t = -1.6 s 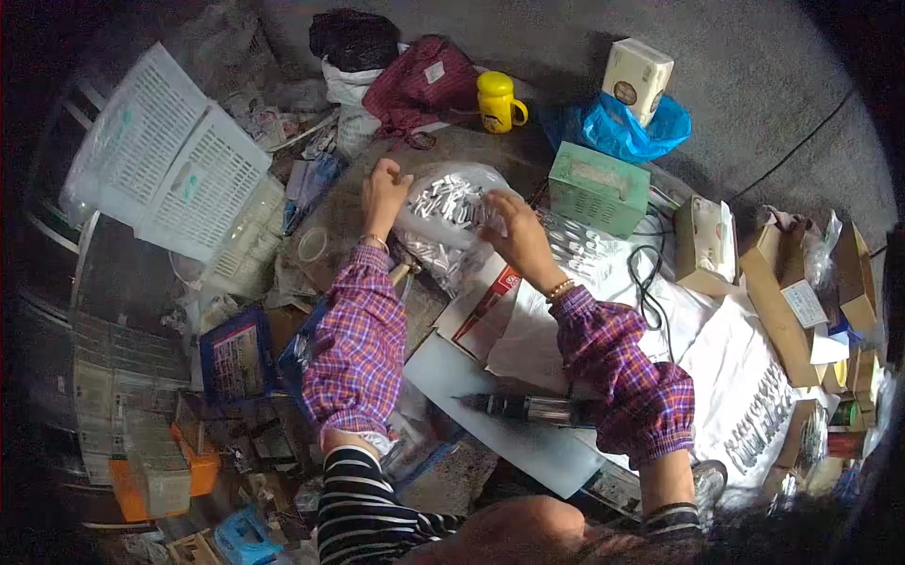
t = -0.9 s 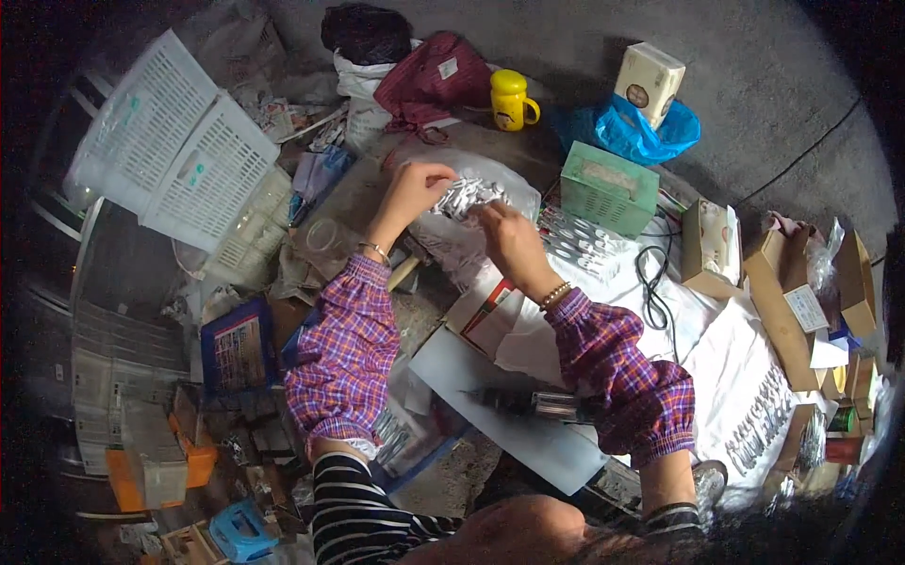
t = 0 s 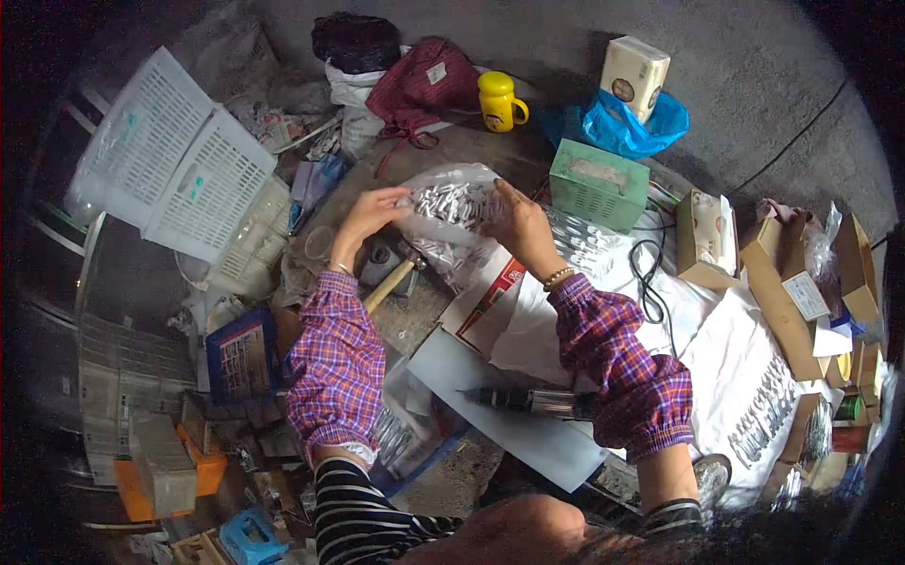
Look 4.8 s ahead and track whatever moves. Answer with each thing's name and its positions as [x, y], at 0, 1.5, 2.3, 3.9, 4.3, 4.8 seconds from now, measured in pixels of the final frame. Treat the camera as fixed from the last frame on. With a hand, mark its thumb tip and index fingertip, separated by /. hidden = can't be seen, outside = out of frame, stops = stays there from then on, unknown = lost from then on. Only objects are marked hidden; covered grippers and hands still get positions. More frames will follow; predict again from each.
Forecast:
black corded electric screwdriver: [544, 403] [544, 403] [569, 396] [558, 422] [600, 442] [663, 492]
silver drawing compass with white head: hidden hidden [640, 373] [802, 494] [683, 516] [643, 518]
left hand: [408, 212]/[409, 190] [406, 234]/[401, 205] [544, 400]/[559, 369] [488, 399]/[527, 406] [599, 427]/[616, 398] [649, 520]/[661, 493]
right hand: [485, 233]/[499, 185] [485, 254]/[508, 201] [651, 310]/[629, 291] [787, 486]/[800, 470] [684, 518]/[681, 508] [649, 526]/[646, 514]

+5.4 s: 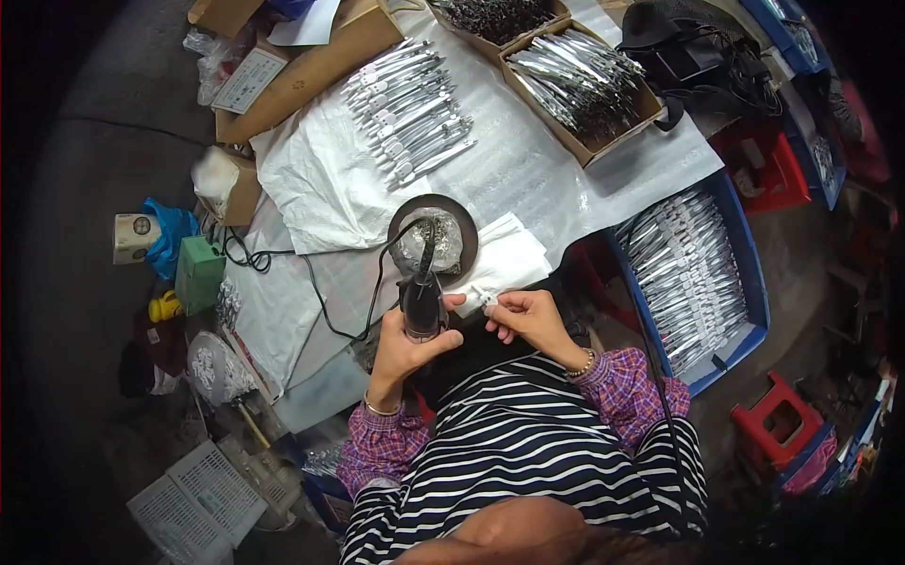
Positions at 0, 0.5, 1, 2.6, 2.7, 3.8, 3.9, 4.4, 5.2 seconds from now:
black corded electric screwdriver: [423, 311] [462, 307] [431, 311] [442, 408] [444, 408] [464, 406] [458, 406] [451, 397] [320, 423]
silver drawing compass with white head: [495, 302] [498, 307] [488, 305] [487, 317] [487, 317] [488, 313] [487, 313] [491, 305] [434, 171]
left hand: [461, 339]/[454, 305] [487, 336]/[473, 289] [471, 337]/[460, 298] [506, 395]/[471, 380] [507, 396]/[471, 380] [527, 396]/[500, 373] [525, 392]/[499, 370] [519, 398]/[487, 368] [351, 442]/[327, 403]
right hand: [489, 310]/[487, 319] [488, 308]/[486, 321] [484, 310]/[483, 323] [483, 319]/[486, 339] [483, 318]/[486, 338] [483, 316]/[484, 335] [483, 315]/[484, 334] [489, 312]/[488, 328] [455, 171]/[449, 160]

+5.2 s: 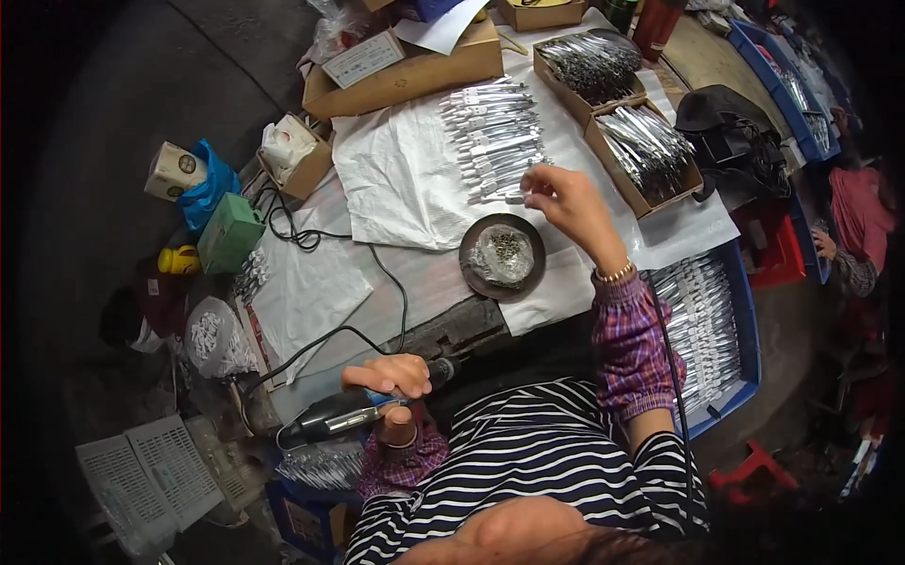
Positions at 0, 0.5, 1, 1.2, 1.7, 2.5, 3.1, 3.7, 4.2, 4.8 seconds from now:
black corded electric screwdriver: [361, 405] [346, 400] [308, 422] [292, 427] [322, 429] [300, 437] [289, 428] [375, 355] [512, 323] [509, 322]
silver drawing compass with white head: hidden hidden hidden hidden hidden [265, 284] [267, 291] [533, 336] [541, 326] [537, 326]
left hand: [407, 424]/[383, 382] [392, 409]/[372, 377] [345, 426]/[322, 395] [326, 415]/[303, 398] [349, 416]/[328, 398] [323, 430]/[304, 413] [316, 420]/[296, 402] [422, 370]/[399, 340] [534, 349]/[528, 310] [533, 346]/[527, 314]
right hand: [533, 201]/[530, 190] [523, 194]/[516, 186] [524, 199]/[517, 189] [520, 208]/[494, 195] [309, 264]/[275, 271] [279, 277]/[278, 271] [261, 265]/[258, 257] [526, 345]/[513, 329] [536, 330]/[527, 337] [535, 330]/[528, 338]

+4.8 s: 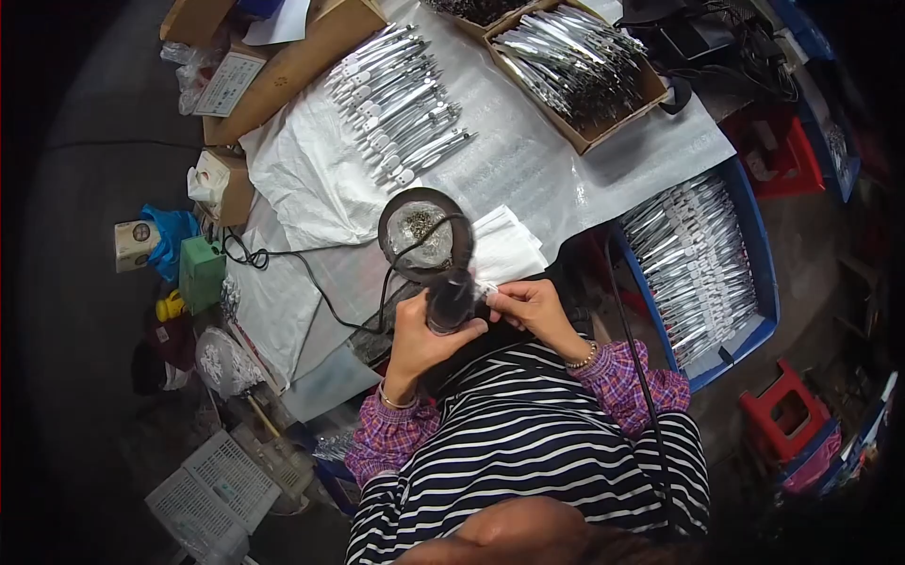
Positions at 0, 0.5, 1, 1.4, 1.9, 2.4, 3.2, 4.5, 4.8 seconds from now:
black corded electric screwdriver: [450, 304] [423, 416] [423, 407] [436, 401] [440, 403] [423, 408] [448, 398] [314, 430] [297, 433]
silver drawing compass with white head: [495, 292] [492, 297] [495, 298] [493, 300] [492, 298] [494, 298] [490, 302] [491, 286] [400, 139]
left hand: [482, 326]/[470, 290] [485, 420]/[447, 388] [486, 416]/[449, 385] [497, 407]/[467, 387] [506, 398]/[475, 385] [491, 418]/[453, 387] [509, 396]/[477, 378] [368, 439]/[334, 402] [329, 434]/[311, 403]
right hand: [491, 299]/[487, 307] [489, 300]/[489, 318] [489, 303]/[489, 322] [488, 307]/[489, 324] [487, 304]/[489, 323] [486, 304]/[489, 322] [487, 305]/[488, 325] [490, 295]/[486, 297] [430, 139]/[424, 125]

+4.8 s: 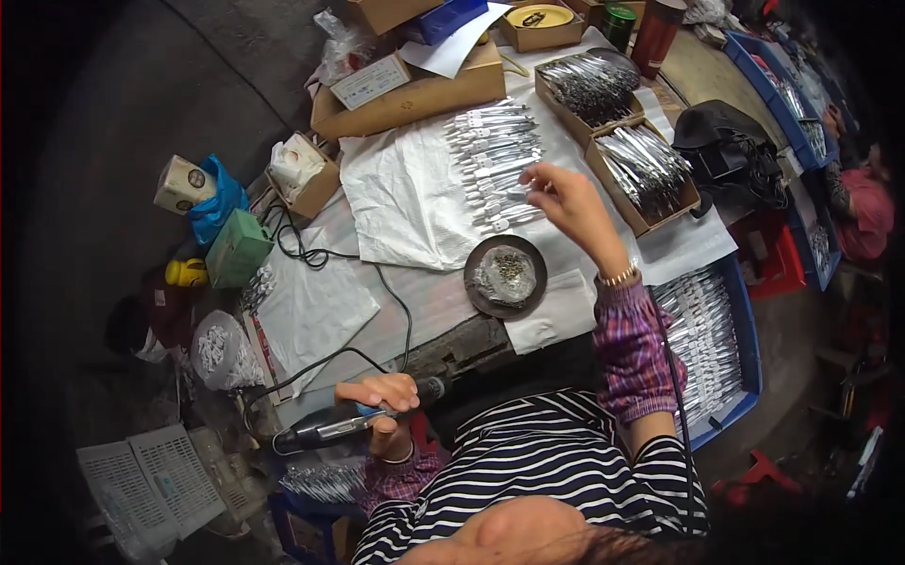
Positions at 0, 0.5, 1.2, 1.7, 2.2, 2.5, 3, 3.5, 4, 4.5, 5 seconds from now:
black corded electric screwdriver: [351, 421] [314, 429] [303, 432] [311, 448] [305, 440] [305, 425] [406, 377] [499, 345] [519, 344] [481, 373] [508, 390]
silver drawing compass with white head: hidden hidden hidden [269, 292] [256, 285] [301, 308] [528, 362] [541, 345] stops
left hand: [394, 426]/[374, 394] [337, 435]/[321, 410] [333, 423]/[314, 407] [331, 441]/[318, 422] [329, 435]/[314, 417] [338, 418]/[319, 402] [447, 390]/[430, 364] [526, 367]/[522, 332] [536, 368]/[535, 321] [528, 388]/[511, 348] [545, 424]/[529, 387]
right hand: [538, 199]/[537, 187] [513, 185]/[507, 178] [306, 290]/[276, 296] [282, 287]/[275, 279] [255, 292]/[254, 283] [307, 294]/[303, 277] [521, 368]/[510, 352] [536, 349]/[529, 354] [539, 347]/[533, 357] [539, 348]/[535, 361] [534, 347]/[528, 361]

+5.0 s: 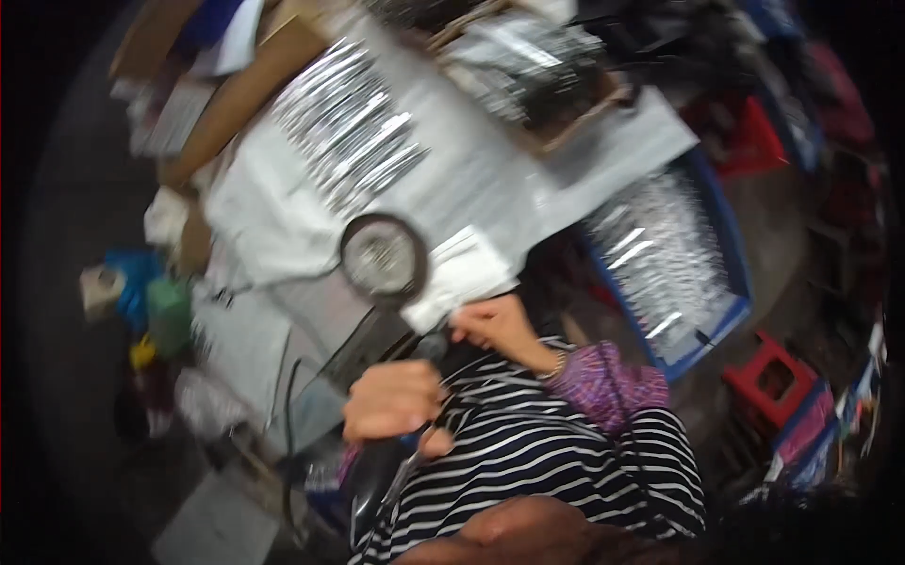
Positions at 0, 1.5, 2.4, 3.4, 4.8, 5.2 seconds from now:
black corded electric screwdriver: [389, 438] [366, 384] [371, 392] [337, 380] [340, 355] [333, 361]
silver drawing compass with white head: [458, 314] hidden [441, 301] [437, 299] [443, 298] [433, 296]
left hand: [448, 455]/[407, 432] [373, 407]/[378, 421] [388, 397]/[360, 382] [378, 367]/[345, 335] [370, 333]/[336, 287] [371, 340]/[336, 289]

